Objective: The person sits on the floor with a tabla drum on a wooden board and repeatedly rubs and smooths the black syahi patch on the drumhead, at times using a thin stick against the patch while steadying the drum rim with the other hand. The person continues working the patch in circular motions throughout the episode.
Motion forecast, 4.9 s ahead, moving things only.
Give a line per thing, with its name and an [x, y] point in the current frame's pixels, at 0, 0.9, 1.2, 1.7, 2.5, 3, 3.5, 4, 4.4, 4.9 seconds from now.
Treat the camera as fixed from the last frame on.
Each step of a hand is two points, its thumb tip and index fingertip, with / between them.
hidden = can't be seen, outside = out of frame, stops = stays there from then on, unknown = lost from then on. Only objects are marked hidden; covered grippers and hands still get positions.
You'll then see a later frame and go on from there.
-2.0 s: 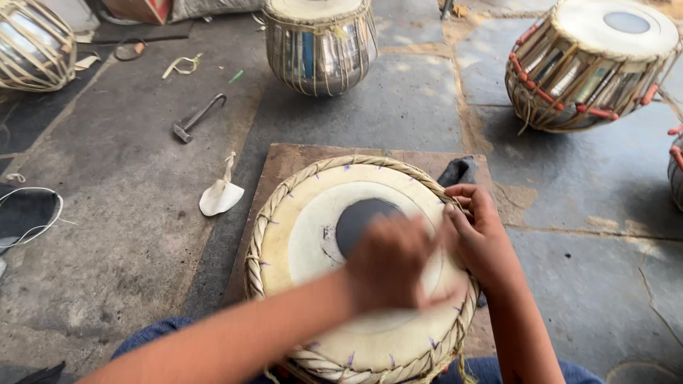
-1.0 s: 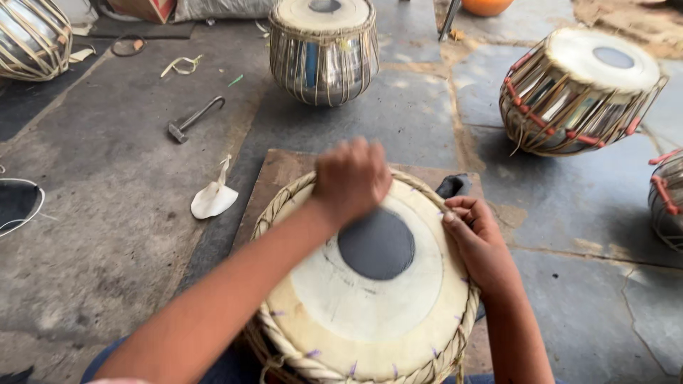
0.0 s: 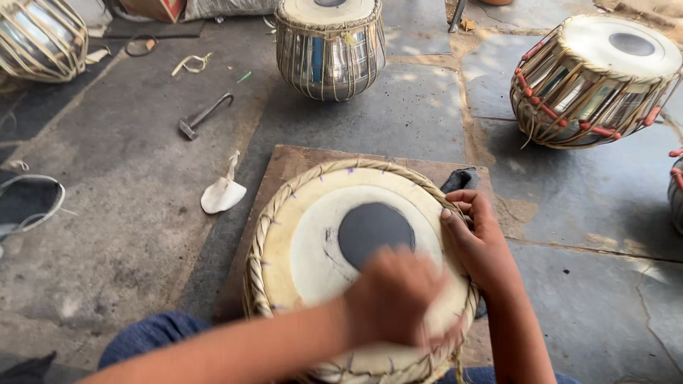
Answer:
left hand: [428, 292]/[405, 278] [404, 193]/[367, 176] [415, 208]/[384, 186] [410, 217]/[382, 198] [407, 225]/[404, 213] [423, 240]/[396, 219] outside/[443, 268] [323, 219]/[313, 182] [318, 222]/[313, 188] [321, 224]/[314, 188]
right hand: [446, 216]/[448, 201] [443, 212]/[449, 201] [443, 212]/[450, 202] [442, 214]/[451, 202] [444, 220]/[453, 208] [451, 215]/[458, 205] [465, 234]/[477, 216] [374, 290]/[384, 286] [319, 316]/[341, 295] [378, 230]/[390, 232]

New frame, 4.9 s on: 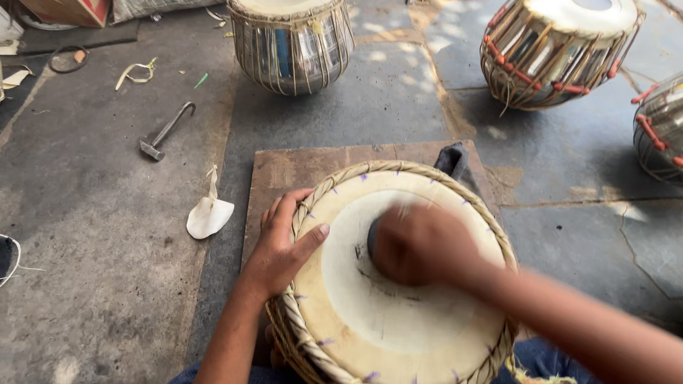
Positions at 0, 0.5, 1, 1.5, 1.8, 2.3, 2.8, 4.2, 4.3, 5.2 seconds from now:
small black polishing stone: hidden hidden hidden hidden hidden [422, 194] [416, 238] [456, 168] [409, 247] [388, 285]
right hand: [386, 224]/[399, 224] [397, 212]/[414, 212] [374, 315]/[387, 306] [376, 231]/[390, 236] [371, 321]/[385, 321] [395, 200]/[413, 205] [393, 240]/[423, 237] [423, 173]/[440, 188] [383, 253]/[421, 239] [382, 328]/[385, 269]

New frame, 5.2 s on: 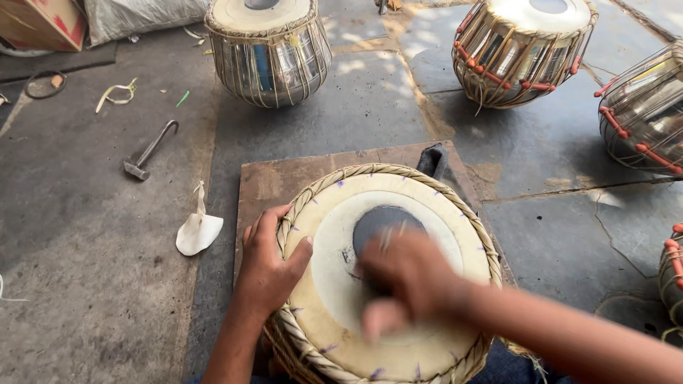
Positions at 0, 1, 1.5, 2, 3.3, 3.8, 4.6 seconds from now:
small black polishing stone: [376, 284] [347, 280] [333, 278] [373, 178] [378, 203] [381, 259] hidden
left hand: [308, 243]/[287, 208] [297, 240]/[286, 214] [293, 238]/[287, 211] [299, 235]/[285, 207] [292, 238]/[284, 213] [291, 237]/[283, 211] [284, 230]/[280, 208]
right hand: [372, 325]/[372, 269] [319, 304]/[327, 255] [322, 312]/[329, 260] [339, 201]/[363, 183] [362, 239]/[365, 209] [370, 288]/[375, 272] [364, 333]/[364, 316]

